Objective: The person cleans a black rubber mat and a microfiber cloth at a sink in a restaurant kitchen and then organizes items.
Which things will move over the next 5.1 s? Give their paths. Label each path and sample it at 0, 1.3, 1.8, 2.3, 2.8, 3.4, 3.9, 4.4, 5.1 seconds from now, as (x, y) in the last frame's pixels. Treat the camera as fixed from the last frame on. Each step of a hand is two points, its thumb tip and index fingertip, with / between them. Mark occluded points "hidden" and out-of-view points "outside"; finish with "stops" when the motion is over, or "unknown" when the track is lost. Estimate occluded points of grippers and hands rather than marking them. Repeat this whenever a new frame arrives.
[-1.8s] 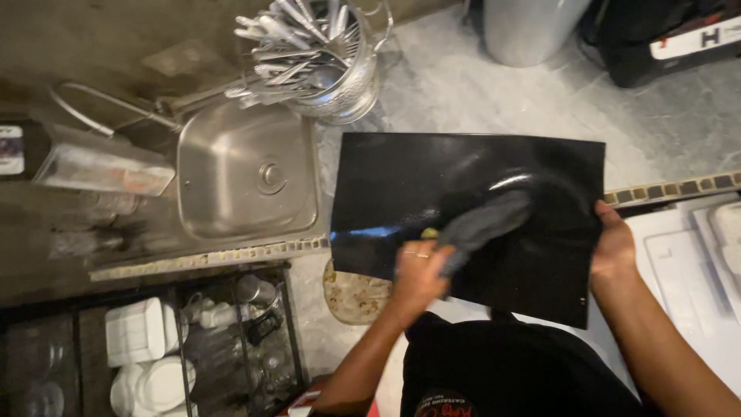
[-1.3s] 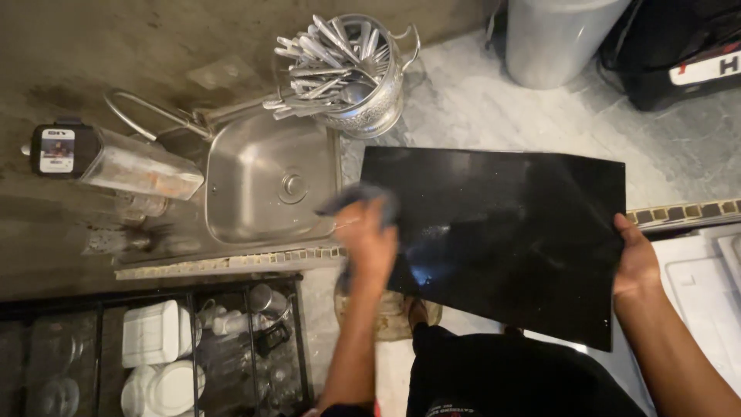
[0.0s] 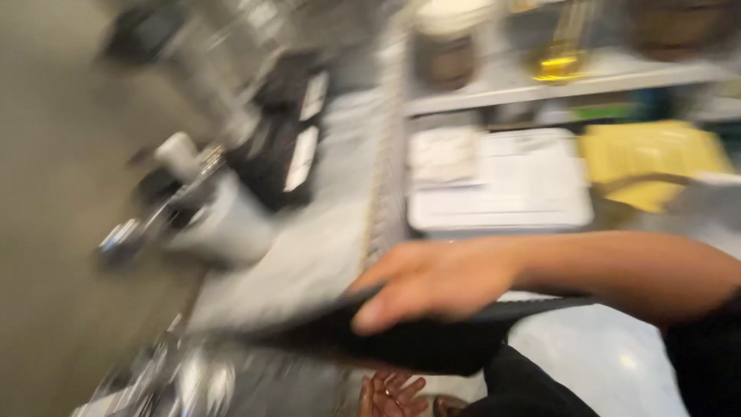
large black rubber mat: (399, 336) outside outside outside outside outside outside outside outside
left hand: (357, 388)/(385, 376) outside outside outside outside outside outside outside outside

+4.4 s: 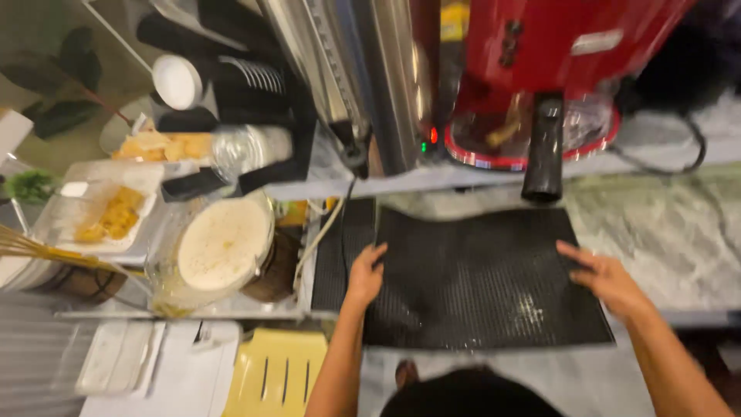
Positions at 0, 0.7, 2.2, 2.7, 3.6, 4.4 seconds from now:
large black rubber mat: (480, 281) (472, 246) (472, 247) (469, 232) (457, 235) (475, 239)
left hand: (377, 263)/(380, 242) (376, 238)/(377, 218) (376, 239)/(372, 219) (373, 223)/(370, 209) (375, 227)/(371, 211) (376, 232)/(375, 216)
right hand: (574, 273)/(560, 242) (562, 247)/(553, 221) (563, 242)/(557, 215) (556, 234)/(550, 208) stops

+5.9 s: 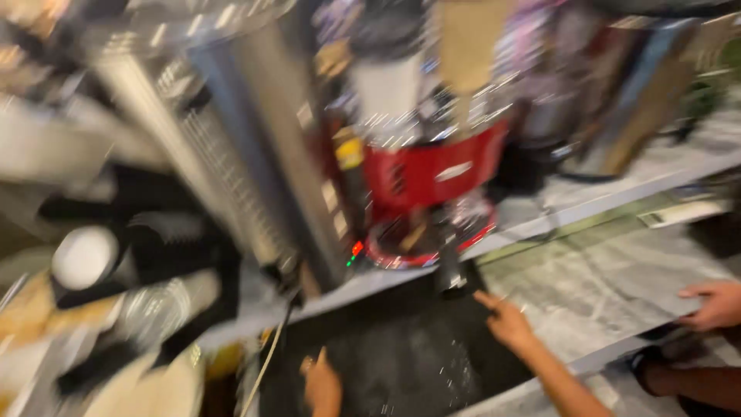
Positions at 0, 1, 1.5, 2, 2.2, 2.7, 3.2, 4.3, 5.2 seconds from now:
large black rubber mat: (411, 365) (406, 344) (416, 342) (409, 355) (409, 353) (425, 357) (426, 343) (425, 360) (421, 361)
right hand: (495, 320)/(478, 293) (494, 320)/(478, 294) (503, 345)/(495, 312) (500, 338)/(502, 336) (500, 337)/(502, 327) (503, 354)/(510, 350) (502, 326)/(506, 327) (513, 370)/(525, 372) (511, 364)/(520, 357)

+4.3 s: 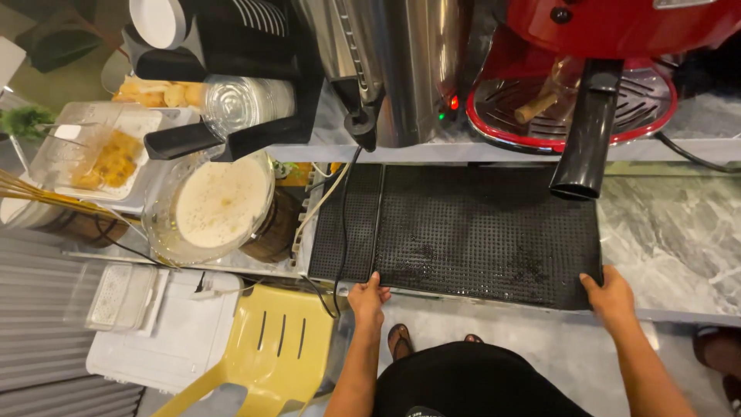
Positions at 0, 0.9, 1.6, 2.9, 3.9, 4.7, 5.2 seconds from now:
left hand: (375, 273)/(375, 281) (371, 280)/(374, 288) (384, 283)/(382, 289) stops
right hand: (583, 273)/(596, 279) (584, 267)/(597, 265) (588, 240)/(601, 239) (525, 225)/(529, 209) (435, 186)/(439, 172) (438, 185)/(441, 179) (450, 181)/(452, 177)

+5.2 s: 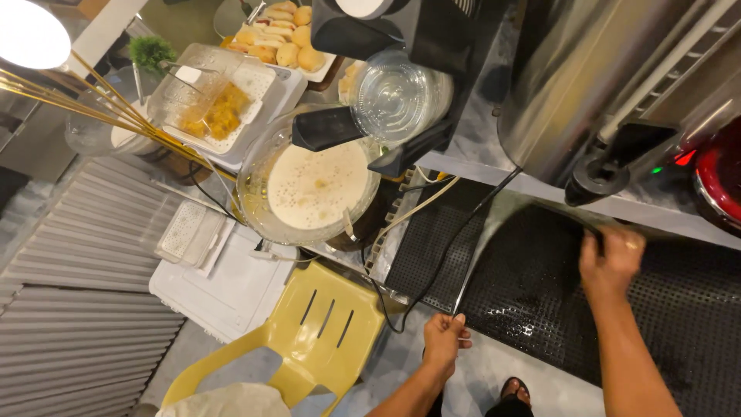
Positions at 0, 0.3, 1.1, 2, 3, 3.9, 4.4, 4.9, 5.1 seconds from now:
large black rubber mat: (614, 307) (611, 308) (640, 318) (621, 291) (614, 295) (615, 300) (611, 293) (630, 289) (623, 295)
left hand: (461, 316)/(459, 324) (462, 315)/(459, 323) (510, 258)/(482, 221) (515, 220)/(513, 215) (502, 208)/(502, 204) (511, 212)/(497, 203) (512, 210)/(499, 203) (600, 257)/(601, 227) (602, 256)/(598, 224)
right hand: (589, 234)/(595, 231) (571, 225)/(576, 220) (589, 257)/(598, 245) outside outside outside outside (612, 206)/(621, 208) (593, 202)/(600, 201)

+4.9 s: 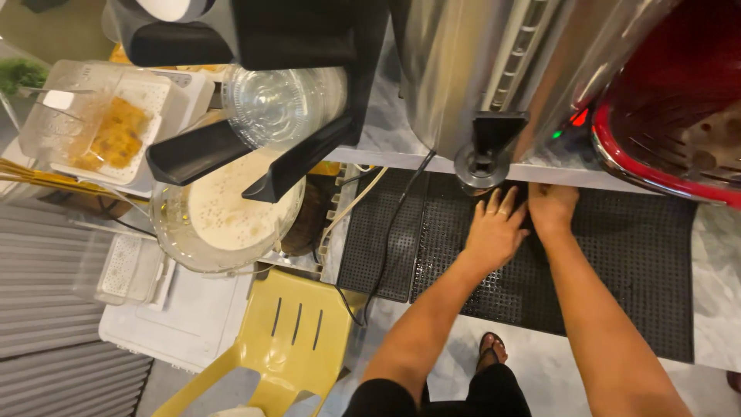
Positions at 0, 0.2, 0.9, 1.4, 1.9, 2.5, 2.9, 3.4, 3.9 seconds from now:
large black rubber mat: (556, 257) (552, 261) (546, 256) (543, 261) (553, 255) (530, 257) (536, 254) (543, 267) (541, 267)
left hand: (525, 232)/(522, 202) (528, 229)/(521, 197) (476, 207)/(449, 177) (474, 208)/(445, 175) (478, 224)/(452, 190) (484, 291)/(461, 257) (484, 293)/(462, 257) (456, 330)/(457, 283) (444, 327)/(448, 283)
right hand: (532, 175)/(541, 175) (515, 172)/(522, 170) (600, 222)/(626, 201) (601, 219)/(642, 192) (621, 245)/(646, 217) (588, 184)/(608, 160) (606, 221)/(624, 195) (613, 366)/(635, 330) (604, 374)/(624, 331)

